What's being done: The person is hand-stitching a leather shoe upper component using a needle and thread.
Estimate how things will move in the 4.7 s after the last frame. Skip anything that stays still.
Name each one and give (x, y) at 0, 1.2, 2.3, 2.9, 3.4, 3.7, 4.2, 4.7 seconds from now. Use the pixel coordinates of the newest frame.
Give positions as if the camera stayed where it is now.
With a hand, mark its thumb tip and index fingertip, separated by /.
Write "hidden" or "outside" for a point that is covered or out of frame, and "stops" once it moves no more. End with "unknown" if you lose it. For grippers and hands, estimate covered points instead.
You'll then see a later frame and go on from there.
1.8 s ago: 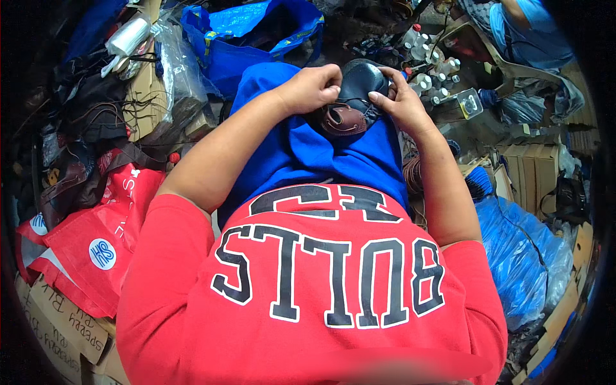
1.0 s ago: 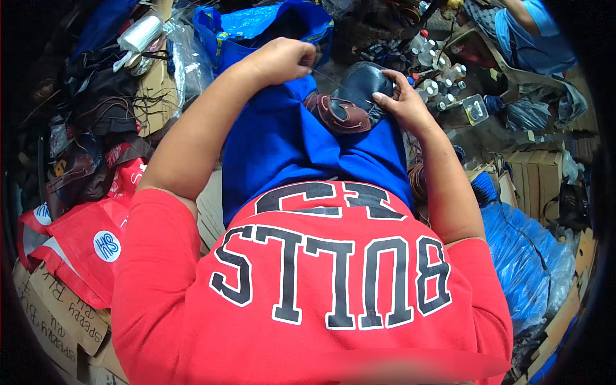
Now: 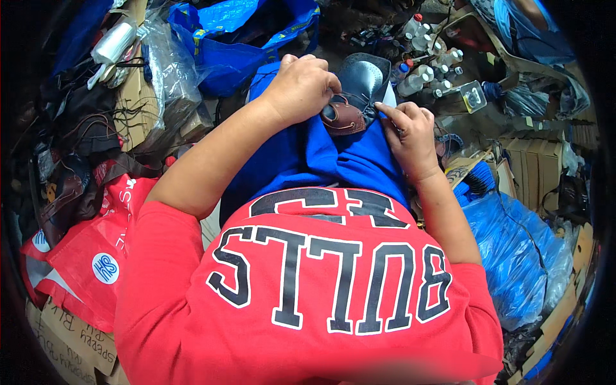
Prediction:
dark stitching thread with needles: (358, 97) (370, 101) (369, 99) (391, 108) (370, 92) (344, 89) (367, 104) (328, 86)
left hand: (328, 91)/(336, 89) (351, 91)/(363, 91) (347, 96)/(343, 90) (356, 95)/(359, 93) (348, 95)/(348, 92) (247, 69)/(249, 67) (290, 78)/(295, 81) (50, 78)/(46, 74)
right hand: (388, 120)/(381, 108) (384, 110)/(375, 102) (386, 108)/(387, 106) (419, 109)/(420, 110) (388, 106)/(385, 103) (433, 124)/(432, 120) (438, 101)/(424, 105) (541, 197)/(543, 192)

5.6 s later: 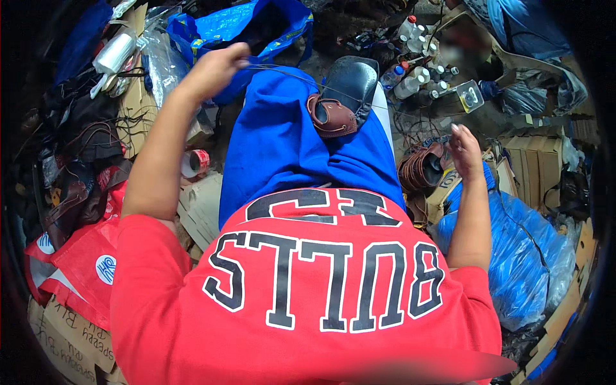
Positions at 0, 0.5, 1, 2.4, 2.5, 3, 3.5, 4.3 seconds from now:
dark stitching thread with needles: (342, 94) (380, 106) (371, 108) (345, 98) (333, 89) (354, 96) (376, 107) (367, 96)
left hand: (251, 63)/(248, 61) (359, 95)/(372, 65) (361, 104)/(367, 97) (296, 86)/(294, 78) (278, 82)/(270, 79) (284, 29)/(276, 50) (340, 122)/(334, 100) (362, 103)/(363, 82)
right hand: (451, 127)/(451, 132) (391, 99)/(386, 91) (376, 111)/(376, 105) (384, 106)/(381, 107) (380, 122)/(384, 117) (431, 89)/(428, 113) (403, 97)/(402, 64) (375, 108)/(377, 96)

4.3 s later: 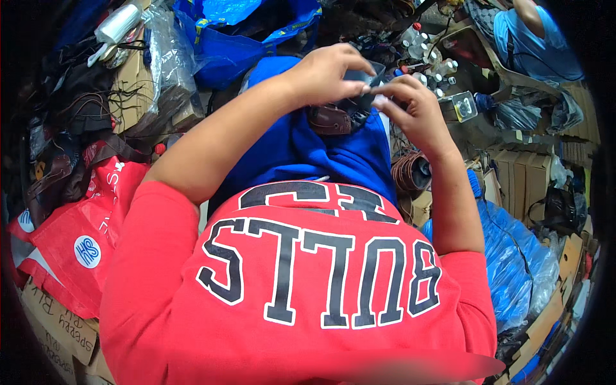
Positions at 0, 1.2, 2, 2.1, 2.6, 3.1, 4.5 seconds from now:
dark stitching thread with needles: (371, 91) (373, 108) (369, 103) (368, 105) (352, 101) (361, 102) (363, 102)
left hand: (365, 98)/(368, 78) (358, 92)/(369, 85) (353, 101)/(374, 90) (353, 82)/(374, 70) (326, 95)/(331, 93) (334, 96)/(346, 92) (335, 104)/(346, 98)
right hand: (378, 104)/(380, 93) (387, 118)/(379, 108) (375, 111)/(369, 102) (375, 113)/(370, 103) (370, 127)/(365, 107) (383, 115)/(369, 104) (374, 118)/(369, 103)

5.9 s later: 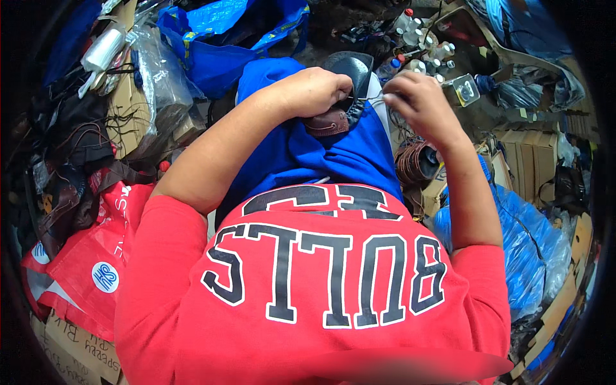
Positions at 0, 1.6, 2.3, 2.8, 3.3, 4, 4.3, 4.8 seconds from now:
dark stitching thread with needles: (368, 99) (340, 98) (342, 93) (379, 105) (369, 103) (365, 98) (367, 101) (372, 98)
left hand: (343, 98)/(345, 94) (101, 56)/(103, 42) (232, 68)/(227, 65) (351, 86)/(360, 59) (355, 97)/(362, 88) (343, 94)/(362, 83) (343, 95)/(348, 76) (301, 61)/(290, 70)
right hand: (389, 97)/(392, 90) (511, 166)/(515, 152) (448, 120)/(451, 131) (398, 97)/(392, 87) (374, 106)/(371, 101) (376, 107)/(369, 105) (376, 103)/(371, 100) (428, 82)/(412, 82)

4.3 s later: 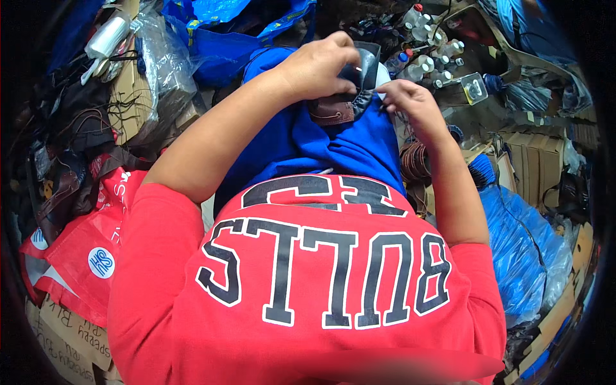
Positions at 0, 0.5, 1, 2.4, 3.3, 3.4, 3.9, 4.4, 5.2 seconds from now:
dark stitching thread with needles: (372, 91) (378, 89) (367, 91) (382, 99) (377, 89) (377, 88) (361, 82) (363, 85) (367, 86)
left hand: (348, 85)/(354, 66) (306, 49)/(294, 58) (281, 12)/(282, 35) (365, 73)/(372, 63) (361, 84)/(379, 68) (360, 84)/(380, 68) (321, 59)/(346, 49) (336, 84)/(345, 80) (347, 84)/(358, 79)
right hand: (382, 94)/(376, 92) (435, 77)/(419, 76) (428, 109)/(418, 114) (399, 102)/(392, 93) (389, 93)/(378, 86) (388, 91)/(377, 84) (381, 104)/(374, 89) (381, 107)/(372, 91) (386, 96)/(374, 85)

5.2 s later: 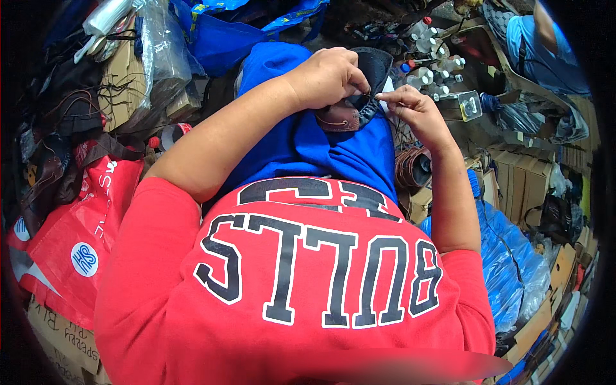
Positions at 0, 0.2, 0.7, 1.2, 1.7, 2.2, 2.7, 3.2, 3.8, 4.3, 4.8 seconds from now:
black and brown leather shoe upper: (356, 91) (355, 91) (356, 90) (356, 90) (356, 90) (356, 89) (352, 89) (363, 107) stops
dark stitching thread with needles: (372, 96) (371, 94) (372, 99) (379, 101) (383, 105) (384, 97) (350, 87) (387, 119) (390, 106) (382, 111) (355, 87)
left hand: (353, 92)/(364, 88) (344, 98)/(357, 89) (360, 98)/(359, 91) (354, 95)/(358, 90) (358, 95)/(359, 91) (356, 95)/(356, 90) (253, 59)/(251, 58) (385, 103)/(383, 120) (360, 73)/(363, 81) (317, 115)/(317, 106) unknown
right hand: (389, 108)/(378, 96) (387, 110)/(381, 93) (378, 102)/(379, 98) (393, 117)/(394, 115) (399, 120)/(400, 121) (410, 101)/(411, 97) (432, 116)/(433, 117) (416, 79)/(405, 69) (453, 102)/(455, 96) (422, 118)/(413, 117) (524, 195)/(528, 187)

